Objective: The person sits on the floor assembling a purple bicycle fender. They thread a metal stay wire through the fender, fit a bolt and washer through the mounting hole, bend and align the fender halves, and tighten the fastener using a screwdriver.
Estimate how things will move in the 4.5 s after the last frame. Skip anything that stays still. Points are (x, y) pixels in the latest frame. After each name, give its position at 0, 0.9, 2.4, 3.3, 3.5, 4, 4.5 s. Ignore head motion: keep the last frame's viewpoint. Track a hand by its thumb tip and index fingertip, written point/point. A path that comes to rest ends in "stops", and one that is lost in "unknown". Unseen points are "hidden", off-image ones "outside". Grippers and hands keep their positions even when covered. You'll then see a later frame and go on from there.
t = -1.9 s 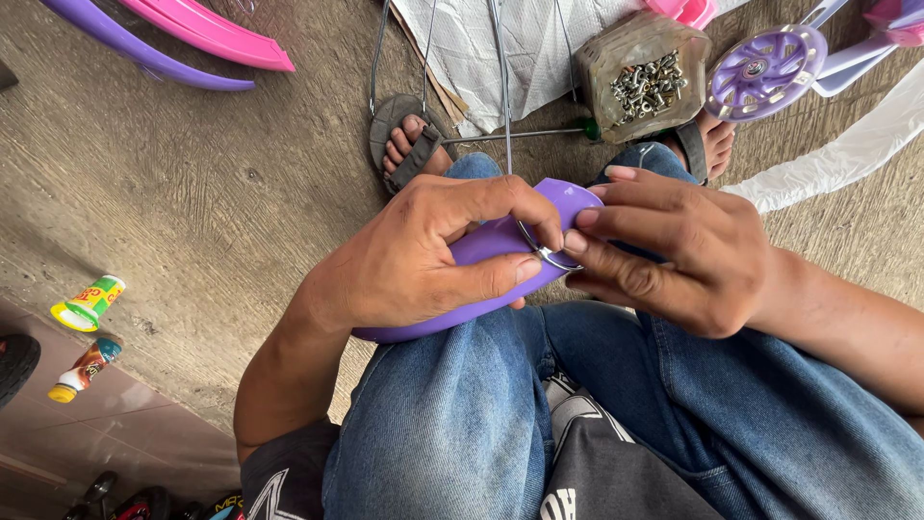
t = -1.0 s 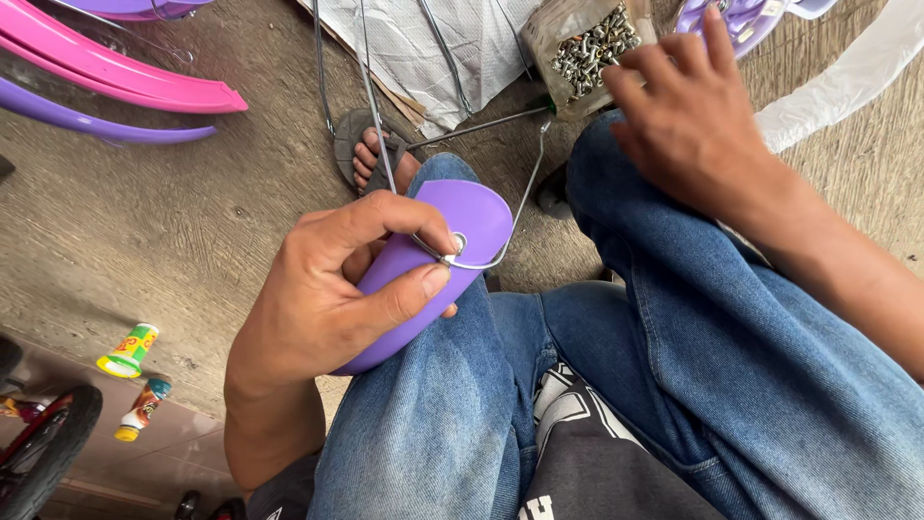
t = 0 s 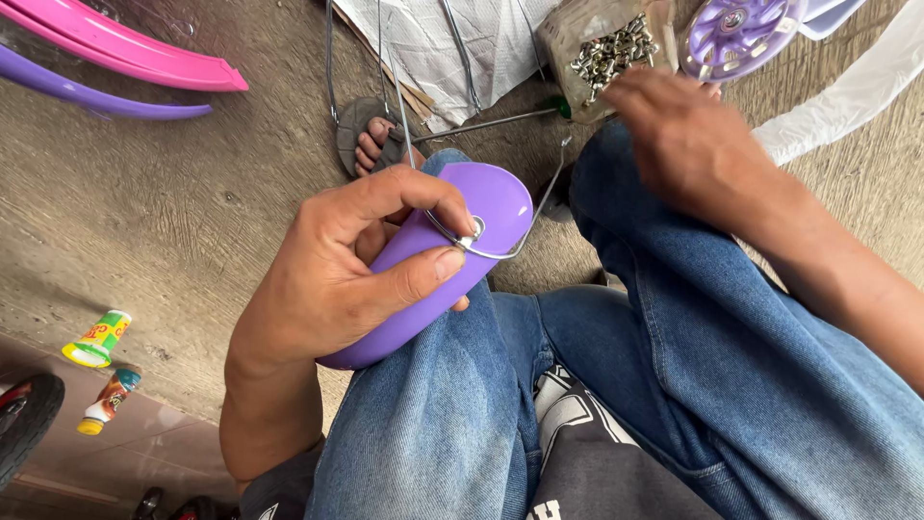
purple bicycle fender: (419, 246) (429, 245) (427, 241) (417, 229) (413, 295) (419, 305) (413, 319)
U-shaped metal stay wire: (403, 123) (417, 126) (415, 130) (400, 114) (439, 194) (464, 195) (468, 185)
small silver bolt: hidden hidden hidden (698, 96) (723, 120) (485, 237) hidden
small metal stay clip: (471, 234) (487, 231) (488, 232) (479, 218) (478, 209) (495, 223) hidden
left hand: (449, 266)/(458, 228) (465, 262)/(478, 224) (470, 261)/(484, 223) (459, 244)/(473, 205) (461, 234)/(476, 195) (481, 250)/(499, 208) (476, 251)/(509, 197)
right hand: (629, 116)/(596, 80) (591, 39)/(615, 56) (568, 47)/(579, 31) (709, 93)/(704, 89) (750, 116)/(739, 106) (515, 267)/(515, 249) (517, 263)/(483, 240)

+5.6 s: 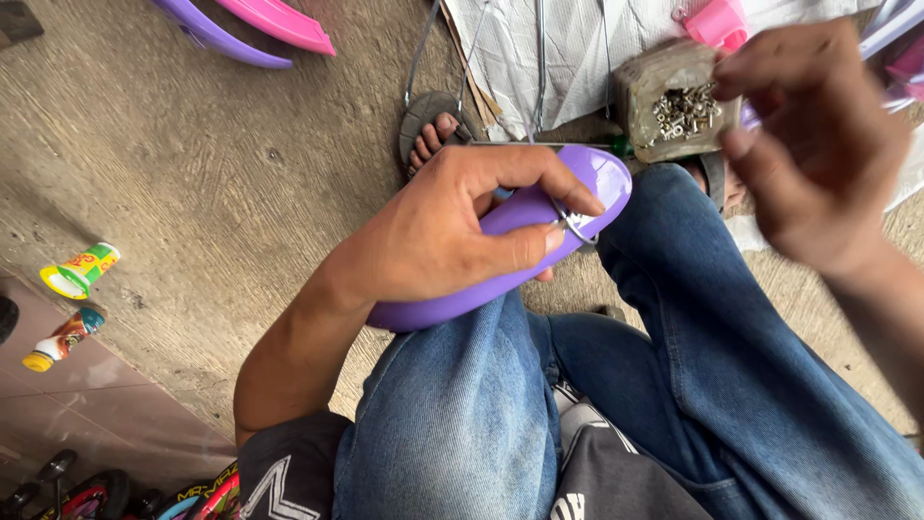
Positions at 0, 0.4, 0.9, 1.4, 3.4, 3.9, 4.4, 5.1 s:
purple bicycle fender: (498, 231) (448, 245) (232, 192) (276, 211) (268, 96) (270, 90) (211, 100) (279, 340)
U-shaped metal stay wire: (570, 227) (400, 38) (441, 20) (545, 60) outside outside outside outside
small silver bolt: (570, 221) (510, 228) hidden hidden hidden hidden hidden hidden
small metal stay clip: (580, 218) (525, 222) hidden hidden hidden hidden hidden hidden
left hand: (564, 243)/(594, 212) (506, 258)/(539, 210) (551, 208)/(586, 164) (579, 194)/(589, 175) (571, 72)/(587, 42) (571, 63)/(596, 28) (538, 171)/(592, 95) (775, 465)/(767, 446)
right hand: (731, 133)/(732, 82) (462, 147)/(458, 117) (391, 148)/(386, 123) (501, 49)/(500, 23) unknown

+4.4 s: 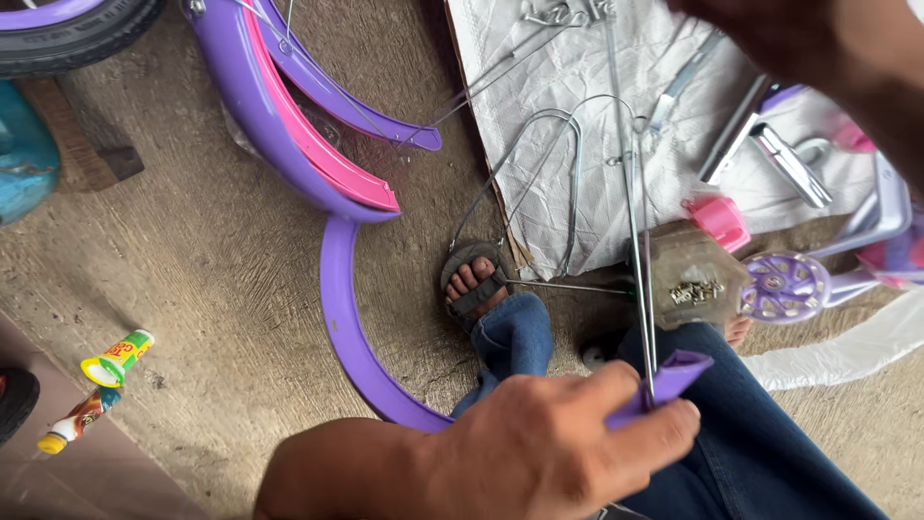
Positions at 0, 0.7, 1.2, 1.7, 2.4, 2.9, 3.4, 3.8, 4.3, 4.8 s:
purple bicycle fender: (368, 376) outside (625, 410) (673, 434) (655, 440) (742, 441) (711, 406) (718, 419) (847, 500) (771, 448)
U-shaped metal stay wire: (631, 202) outside outside outside outside outside outside outside stops
left hand: (628, 473)/(671, 428) outside outside outside outside outside outside outside outside outside
right hand: (673, 57)/(669, 40) (906, 451)/(899, 439) outside outside outside outside outside/(774, 516) outside outside outside

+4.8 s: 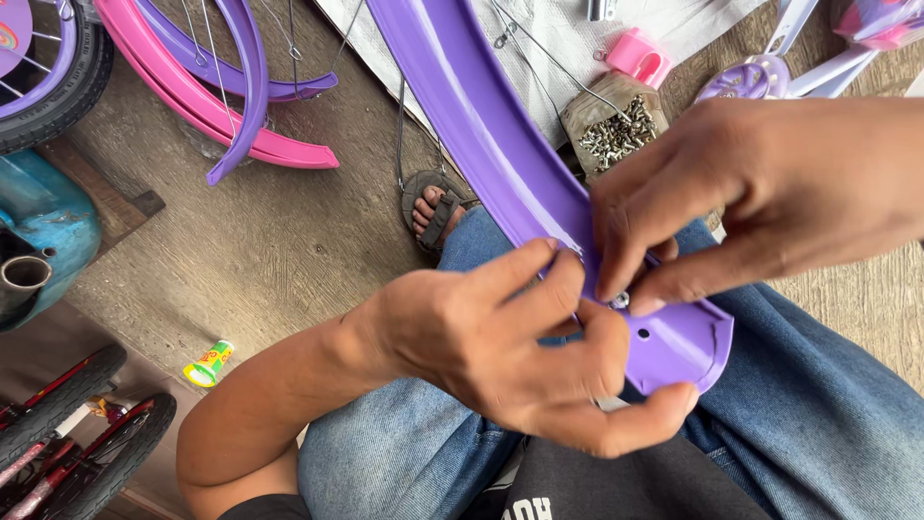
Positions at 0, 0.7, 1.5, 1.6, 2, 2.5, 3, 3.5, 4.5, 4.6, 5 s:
purple bicycle fender: (484, 137) (505, 141) (499, 155) (497, 155) (500, 156) (496, 154) (498, 153) (491, 155) (482, 159) (479, 158) (469, 165)
small metal nut: (619, 299) (630, 321) (627, 314) (628, 312) (626, 311) hidden hidden hidden (625, 307) (625, 322) hidden
left hand: (601, 338)/(671, 387) (606, 355)/(680, 408) (607, 361)/(672, 402) (605, 358)/(673, 401) (610, 357)/(673, 396) (603, 347)/(670, 394) (608, 351)/(676, 388) (615, 356)/(682, 381) (612, 361)/(689, 380) (616, 374)/(687, 392) (619, 378)/(687, 397)
right hand: (656, 314)/(614, 312) (675, 337)/(651, 310) (670, 363)/(652, 297) (684, 350)/(637, 292) (670, 338)/(637, 281) (671, 331)/(631, 297) (672, 337)/(620, 297) (659, 311)/(629, 281) (665, 328)/(617, 300) (670, 338)/(626, 317) (661, 338)/(638, 305)

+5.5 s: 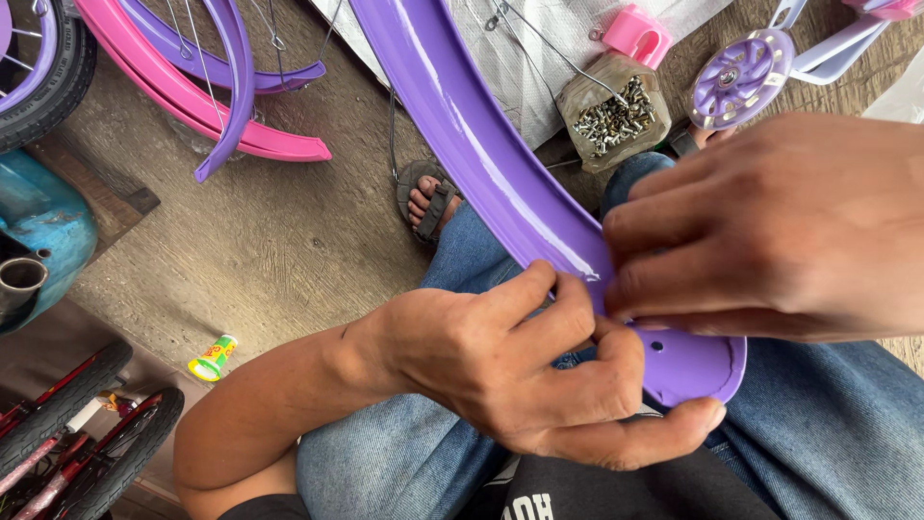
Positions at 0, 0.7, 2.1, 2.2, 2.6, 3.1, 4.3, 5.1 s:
purple bicycle fender: (474, 144) (464, 144) (464, 144) (468, 146) (435, 222) (448, 196) (385, 208) (415, 205)
U-shaped metal stay wire: (560, 56) (560, 56) (560, 56) (560, 56) (560, 56) (560, 56) hidden (474, 115)
small metal stay clip: hidden hidden hidden hidden hidden (498, 239) (424, 192) (458, 196)
left hand: (617, 368)/(694, 397) (614, 366)/(692, 398) (610, 361)/(688, 381) (608, 361)/(688, 380) (557, 351)/(671, 405) (453, 254)/(452, 97) (424, 210)/(420, 109) (469, 224)/(429, 113)
right hand: (659, 336)/(622, 302) (665, 332)/(624, 299) (660, 330)/(599, 280) (671, 330)/(610, 296) (655, 141)/(642, 125) (537, 46)/(554, 27) (652, 25)/(617, 45) (573, 156)/(596, 140)

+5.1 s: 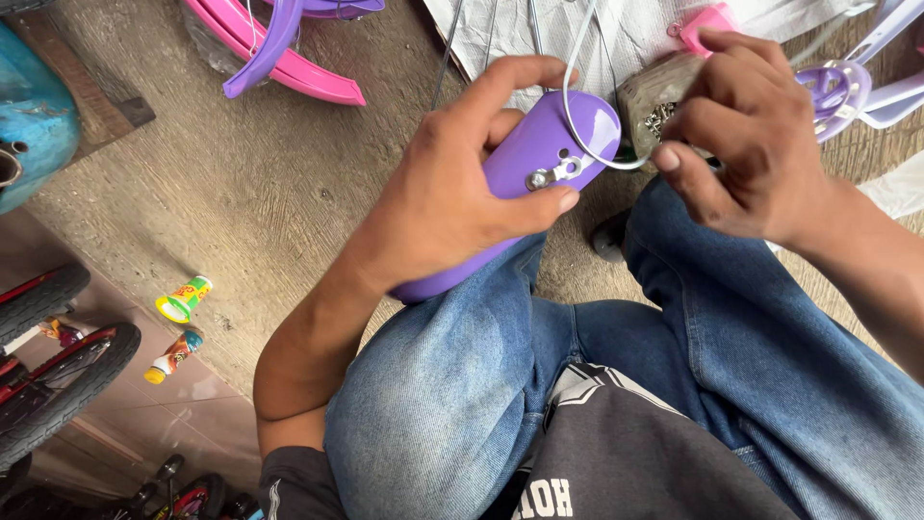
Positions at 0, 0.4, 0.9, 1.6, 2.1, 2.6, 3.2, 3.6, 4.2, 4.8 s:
purple bicycle fender: (513, 173) (517, 182) (520, 197) (530, 185) (557, 149) (551, 138) (545, 142) (540, 144) (514, 136) (517, 243)
U-shaped metal stay wire: (569, 94) (560, 89) (566, 97) (573, 81) (586, 88) (591, 86) (573, 97) (559, 102) (536, 87) (528, 68)
small silver bolt: (537, 181) hidden hidden (572, 174) hidden hidden hidden hidden hidden hidden
small metal stay clip: (560, 172) (566, 174) (575, 191) (585, 167) (583, 180) hidden hidden hidden (533, 173) (573, 266)
left hand: (564, 201)/(551, 82) (557, 211)/(571, 94) (559, 223)/(576, 101) (572, 184)/(581, 139) (561, 211)/(599, 144) (561, 194)/(607, 125) (552, 197)/(589, 123) (545, 208)/(583, 128) (527, 198)/(553, 140) (555, 276)/(545, 212)
right hand: (657, 154)/(678, 143) (641, 168)/(665, 171) (680, 175)/(721, 152) (705, 160)/(744, 137) (699, 157)/(734, 135) (708, 160)/(748, 146) (689, 168)/(734, 155) (684, 184)/(738, 172) (620, 187)/(649, 175) (715, 254)/(707, 222)

